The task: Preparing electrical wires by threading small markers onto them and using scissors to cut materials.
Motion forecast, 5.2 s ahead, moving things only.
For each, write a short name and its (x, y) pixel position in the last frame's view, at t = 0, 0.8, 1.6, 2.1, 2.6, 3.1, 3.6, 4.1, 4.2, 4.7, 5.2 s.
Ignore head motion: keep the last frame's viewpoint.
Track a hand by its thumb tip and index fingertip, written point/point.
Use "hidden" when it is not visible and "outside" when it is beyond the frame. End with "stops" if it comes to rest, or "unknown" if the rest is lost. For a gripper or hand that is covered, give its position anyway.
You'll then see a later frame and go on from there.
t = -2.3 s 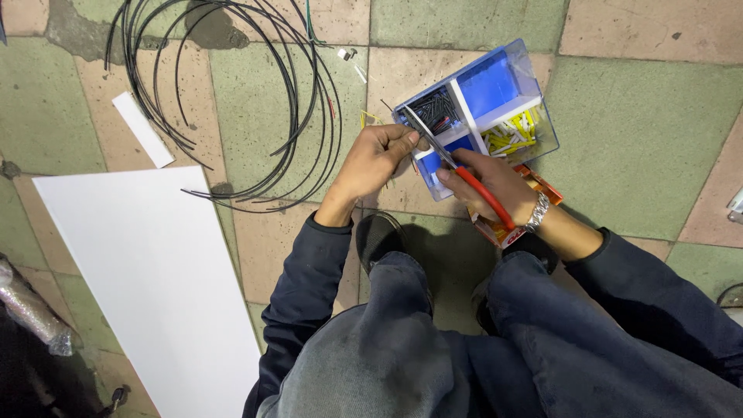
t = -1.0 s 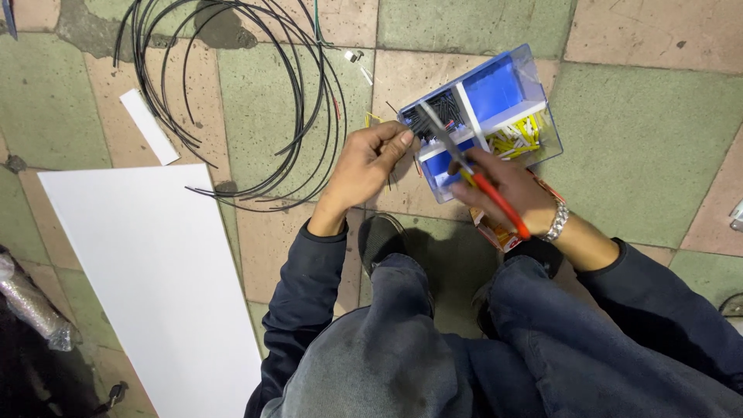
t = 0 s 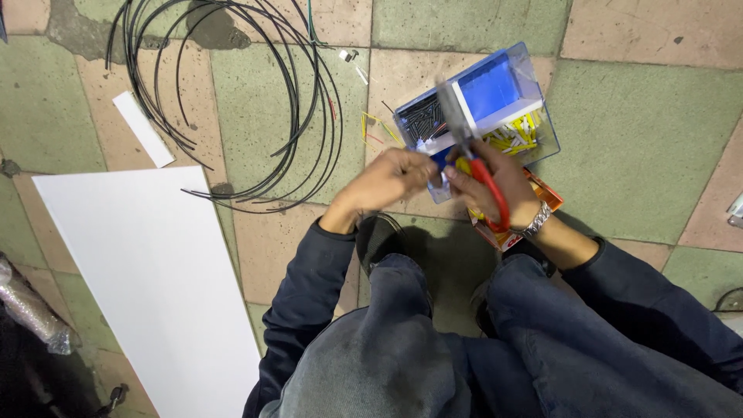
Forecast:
scissors with red and yellow handles: (468, 151) (477, 153) (450, 171) (470, 154) (494, 136) (457, 176) (456, 169) (481, 140) (479, 140) (491, 139) (487, 144)
short bunch of thin black tubing: hidden (410, 130) (417, 140) (441, 171) (447, 172) (415, 135) (418, 131) (449, 166) (451, 168) (443, 170) (418, 149)
left hand: (431, 168)/(436, 186) (408, 139)/(415, 156) (416, 139)/(418, 161) (434, 172)/(440, 183) (437, 178)/(432, 196) (414, 140)/(419, 152) (417, 136)/(415, 156) (450, 170)/(451, 146) (448, 171)/(450, 151) (426, 171)/(430, 170) (409, 155)/(410, 151)
right hand: (449, 168)/(450, 162) (465, 168)/(458, 160) (443, 173)/(447, 179) (448, 173)/(450, 161) (467, 162)/(468, 142) (447, 193)/(451, 169) (448, 177)/(451, 174) (459, 161)/(458, 138) (459, 162)/(459, 139) (467, 151)/(471, 134) (473, 158)/(465, 151)

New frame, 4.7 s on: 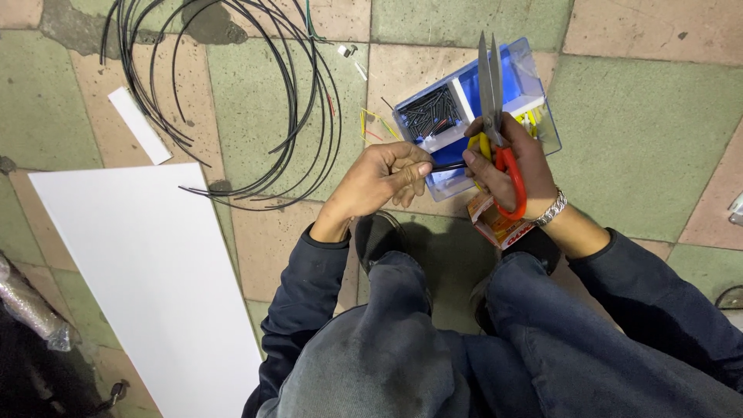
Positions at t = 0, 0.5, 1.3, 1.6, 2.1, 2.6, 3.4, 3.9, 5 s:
scissors with red and yellow handles: (493, 136) (488, 141) (455, 175) (455, 172) (455, 172) (459, 167) (500, 118) outside outside
short bunch of thin black tubing: (443, 167) (419, 146) (422, 137) (420, 136) (421, 137) (416, 133) hidden hidden hidden
long bunch of black tubing: (293, 106) (293, 106) (293, 106) (293, 106) (293, 106) (299, 102) (305, 99) (311, 85) (278, 69)
left hand: (427, 168)/(431, 167) (409, 152)/(411, 148) (416, 141)/(417, 140) (415, 140)/(417, 139) (416, 139)/(417, 140) (412, 134)/(413, 136) (322, 122)/(312, 115) (314, 113)/(306, 109) (296, 92)/(292, 94)
right hand: (468, 148)/(472, 131) (474, 155)/(466, 148) (444, 186)/(447, 174) (446, 187)/(449, 174) (446, 184)/(449, 175) (449, 172)/(451, 184) (491, 137)/(504, 124) (537, 31)/outside (366, 28)/(368, 5)

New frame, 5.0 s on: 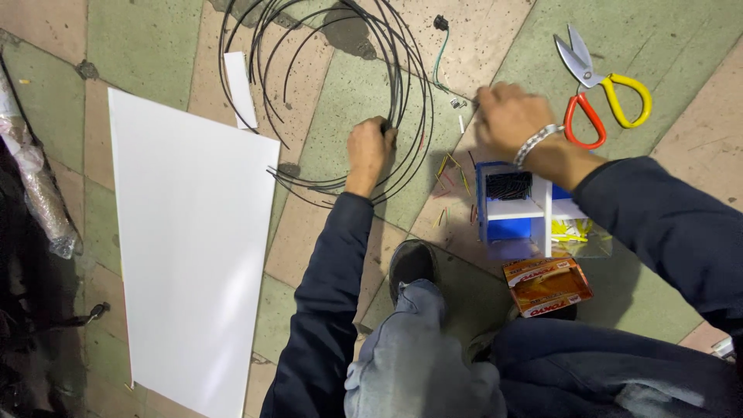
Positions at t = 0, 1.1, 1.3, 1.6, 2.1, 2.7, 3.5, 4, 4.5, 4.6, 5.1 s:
scissors with red and yellow handles: (593, 82) (593, 82) (593, 82) (593, 82) (593, 82) (593, 82) (593, 82) (593, 82) (593, 82) (593, 82) (567, 110)
long bunch of black tubing: (394, 114) (348, 119) (359, 86) (426, 68) (389, 95) (445, 116) (424, 124) (448, 160) (453, 156) (453, 154) (433, 128)
left hand: (391, 133)/(387, 133) (246, 189)/(251, 174) (315, 137)/(325, 131) (413, 11)/(434, 5) (362, 55)/(378, 39) (470, 166)/(463, 149) (467, 171)/(465, 165) (486, 233)/(483, 239) (481, 231)/(482, 242) (480, 225)/(481, 233) (464, 202)/(462, 202)

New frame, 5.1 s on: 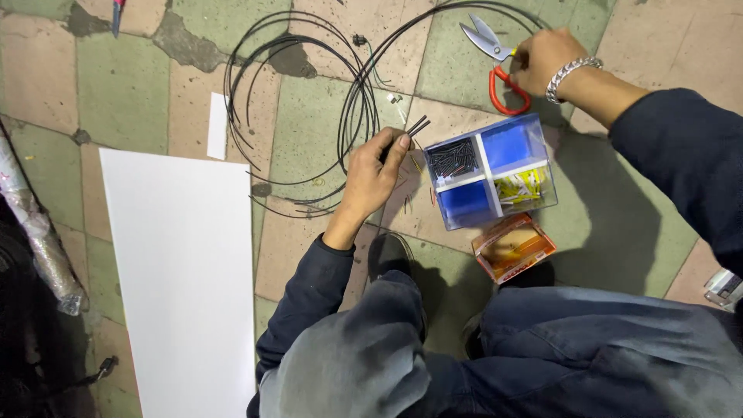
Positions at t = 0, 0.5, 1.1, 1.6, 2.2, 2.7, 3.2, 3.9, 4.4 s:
scissors with red and yellow handles: (505, 56) (540, 40) (504, 210) (466, 196) (461, 197) (481, 167) (474, 152) (467, 191) (460, 195)
long bunch of black tubing: (362, 75) (357, 65) (373, 87) (373, 89) (371, 95) (374, 92) (373, 92) (352, 94) (351, 97)
left hand: (408, 140)/(410, 145) (390, 144)/(390, 151) (424, 158)/(426, 158) (442, 173)/(447, 181) (439, 174)/(440, 187) (440, 179)/(438, 202) (442, 182)/(435, 205) (433, 163)/(437, 173) (435, 172)/(435, 184)
right hand: (513, 74)/(522, 61) (559, 73)/(557, 31) (505, 235)/(499, 211) (456, 215)/(460, 211) (448, 211)/(456, 218) (453, 189)/(457, 176) (454, 178)/(455, 159) (458, 213)/(460, 199) (454, 210)/(458, 211)

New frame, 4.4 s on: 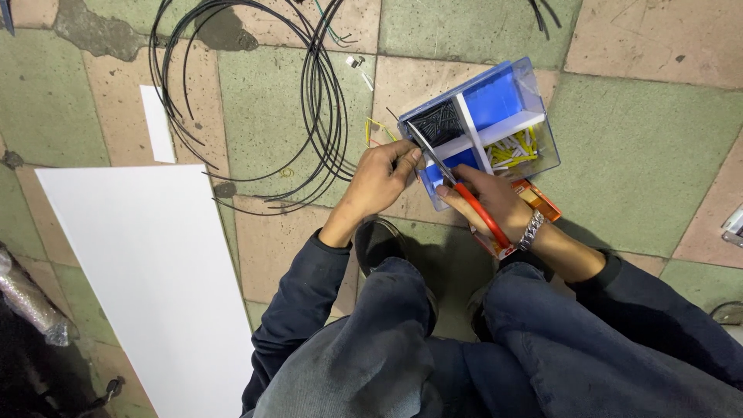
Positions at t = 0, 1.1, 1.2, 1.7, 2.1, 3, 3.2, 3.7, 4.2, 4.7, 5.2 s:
scissors with red and yellow handles: (450, 178) (459, 178) (456, 176) (455, 177) (452, 178) (459, 181) (452, 179) (449, 179) (467, 152) (474, 158) (455, 179)
left hand: (418, 154)/(420, 167) (404, 139)/(407, 159) (412, 144)/(415, 157) (417, 150)/(421, 158) (416, 152)/(418, 170) (403, 141)/(413, 154) (416, 152)/(422, 156) (417, 154)/(418, 173) (437, 184)/(434, 205) (400, 141)/(408, 159) (413, 149)/(411, 165)
right hand: (446, 191)/(450, 189) (451, 189)/(451, 174) (445, 195)/(448, 174) (449, 190)/(450, 182) (450, 185)/(454, 191) (452, 193)/(451, 175) (445, 196)/(446, 176) (445, 188)/(451, 194) (449, 181)/(444, 161) (462, 172)/(458, 164) (445, 192)/(449, 179)

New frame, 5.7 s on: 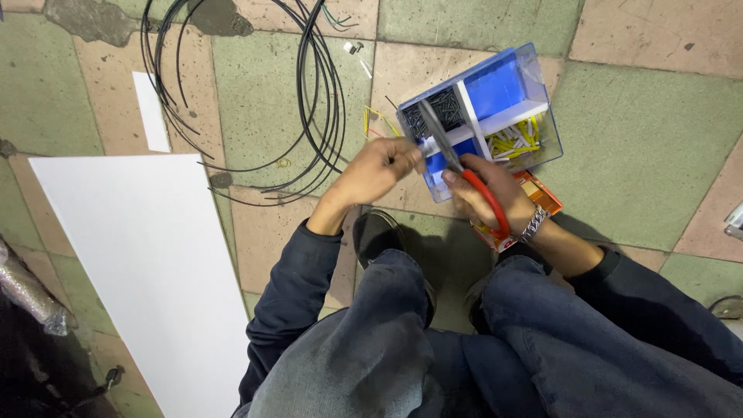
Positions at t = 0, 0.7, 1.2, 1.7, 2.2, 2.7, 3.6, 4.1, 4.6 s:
scissors with red and yellow handles: (457, 166) (478, 154) (458, 171) (457, 164) (493, 128) (460, 168) (459, 162) (494, 133) (453, 174)
left hand: (415, 157)/(421, 171) (403, 137)/(410, 154) (418, 139)/(421, 151) (418, 155)/(424, 171) (423, 160)/(429, 178) (415, 137)/(420, 149) (422, 159)/(426, 175) (430, 173)/(432, 190) (413, 135)/(412, 152)
right hand: (450, 176)/(450, 178) (468, 165)/(461, 160) (448, 183)/(449, 174) (449, 170)/(451, 173) (476, 147)/(472, 138) (450, 179)/(451, 165) (449, 171)/(449, 172) (467, 158)/(469, 139) (442, 192)/(444, 172)

